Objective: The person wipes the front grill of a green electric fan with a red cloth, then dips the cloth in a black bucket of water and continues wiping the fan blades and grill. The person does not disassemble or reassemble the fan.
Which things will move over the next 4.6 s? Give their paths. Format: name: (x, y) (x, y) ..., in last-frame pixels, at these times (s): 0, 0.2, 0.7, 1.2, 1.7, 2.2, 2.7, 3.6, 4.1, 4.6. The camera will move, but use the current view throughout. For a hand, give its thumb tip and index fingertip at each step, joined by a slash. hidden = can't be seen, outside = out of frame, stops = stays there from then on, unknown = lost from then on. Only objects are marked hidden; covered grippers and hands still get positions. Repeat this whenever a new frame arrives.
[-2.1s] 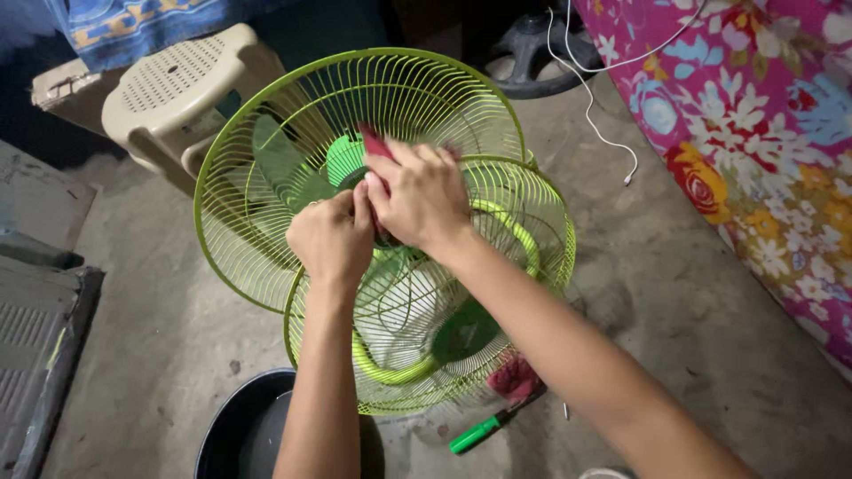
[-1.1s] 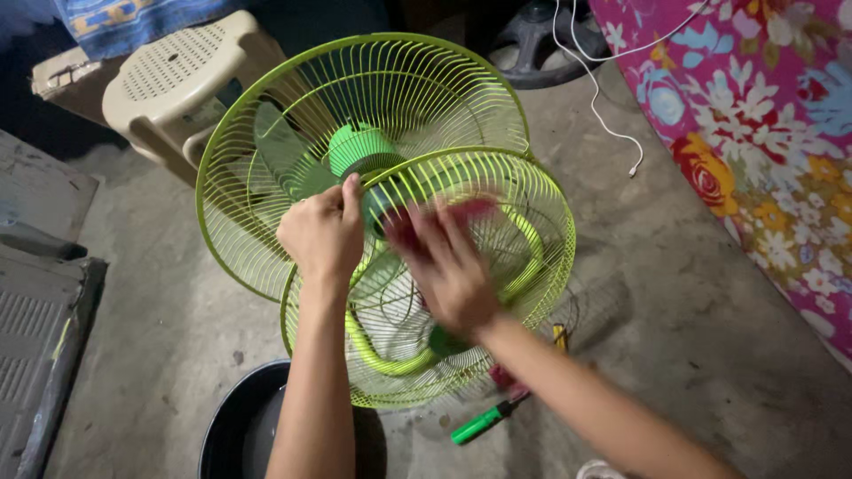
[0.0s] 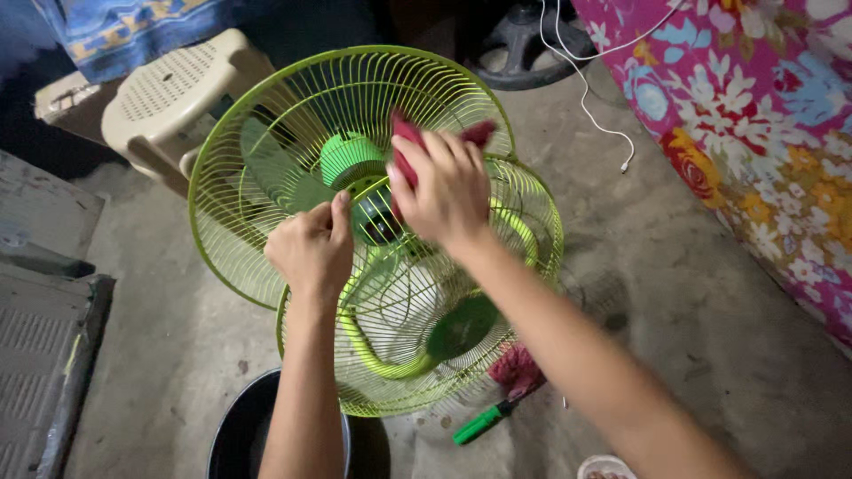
green wire front fan grill: (421, 286) (413, 289) (400, 292) (398, 292) (396, 292) (399, 287) (394, 295) (396, 299) (391, 292) (403, 303)
dark red cloth: (426, 149) (375, 183) (410, 209) (383, 162) (447, 314) (391, 205) (443, 180) (405, 155) (451, 293) (423, 179)
left hand: (343, 190)/(334, 225) (329, 202)/(326, 216) (351, 188)/(330, 225) (337, 196)/(331, 212) (335, 193)/(335, 208) (325, 190)/(331, 207) (345, 197)/(332, 220) (328, 208)/(313, 238) (319, 207)/(307, 241) (294, 250)/(298, 275)
right hand: (397, 169)/(405, 155) (362, 160)/(392, 187) (388, 269)/(393, 219) (344, 202)/(334, 174) (429, 371)/(412, 346) (374, 263)/(353, 245) (410, 211)/(404, 174) (392, 161)/(386, 143) (419, 334)/(418, 300) (392, 163)/(421, 179)

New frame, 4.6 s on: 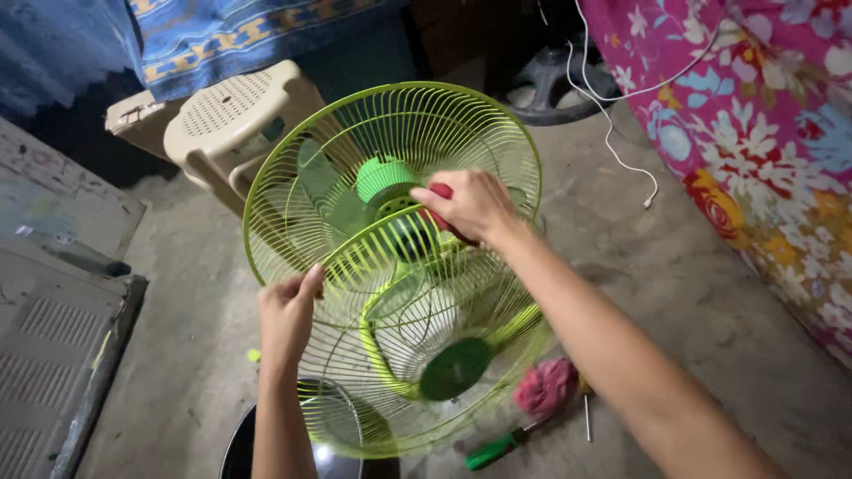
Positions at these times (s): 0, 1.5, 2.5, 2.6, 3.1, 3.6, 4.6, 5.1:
green wire front fan grill: (418, 326) (436, 309) (451, 308) (452, 305) (446, 309) (435, 309) (437, 317) (427, 315)
dark red cloth: (442, 206) (391, 236) (456, 329) (459, 325) (461, 318) (409, 261) (452, 198) (477, 332)
left hand: (316, 270)/(319, 294) (317, 223)/(364, 235) (319, 218)/(370, 225) (326, 214)/(370, 221) (335, 209)/(378, 219) (376, 230)/(363, 225) (378, 226)/(378, 226) (389, 213)/(364, 234)
right hand: (413, 191)/(440, 206) (378, 285)/(373, 250) (446, 355)/(422, 340) (436, 364)/(419, 346) (454, 362)/(434, 344) (391, 249)/(395, 209) (434, 178)/(451, 157) (464, 377)/(445, 337)

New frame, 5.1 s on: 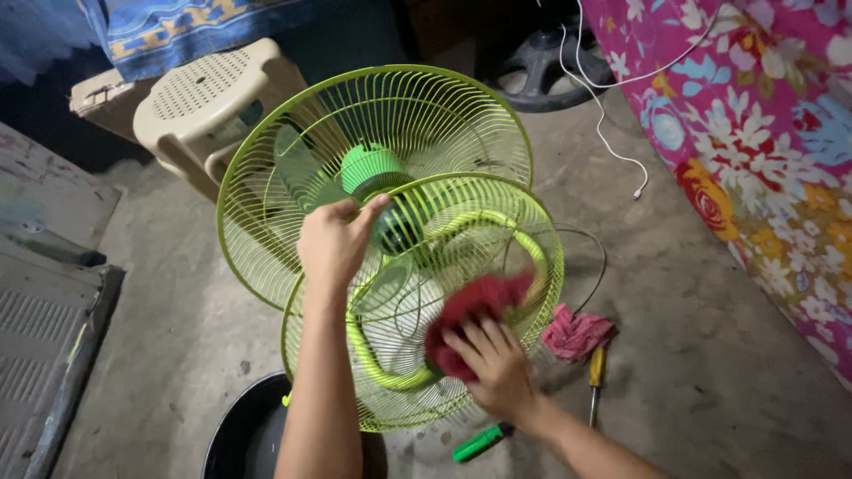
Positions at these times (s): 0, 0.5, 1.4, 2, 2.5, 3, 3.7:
dark red cloth: (473, 319) (460, 295) (419, 221) (452, 333) (440, 231) (423, 225) (427, 196)
left hand: (387, 197)/(360, 217) (387, 195)/(364, 227) (371, 201)/(357, 224) (365, 200)/(347, 231) (375, 198)/(357, 226) (364, 201)/(346, 229) (370, 200)/(351, 231)
right hand: (458, 363)/(441, 324) (414, 332)/(424, 269) (389, 241)/(400, 193) (427, 366)/(442, 310) (427, 248)/(441, 214) (428, 241)/(425, 211) (421, 206)/(426, 167)

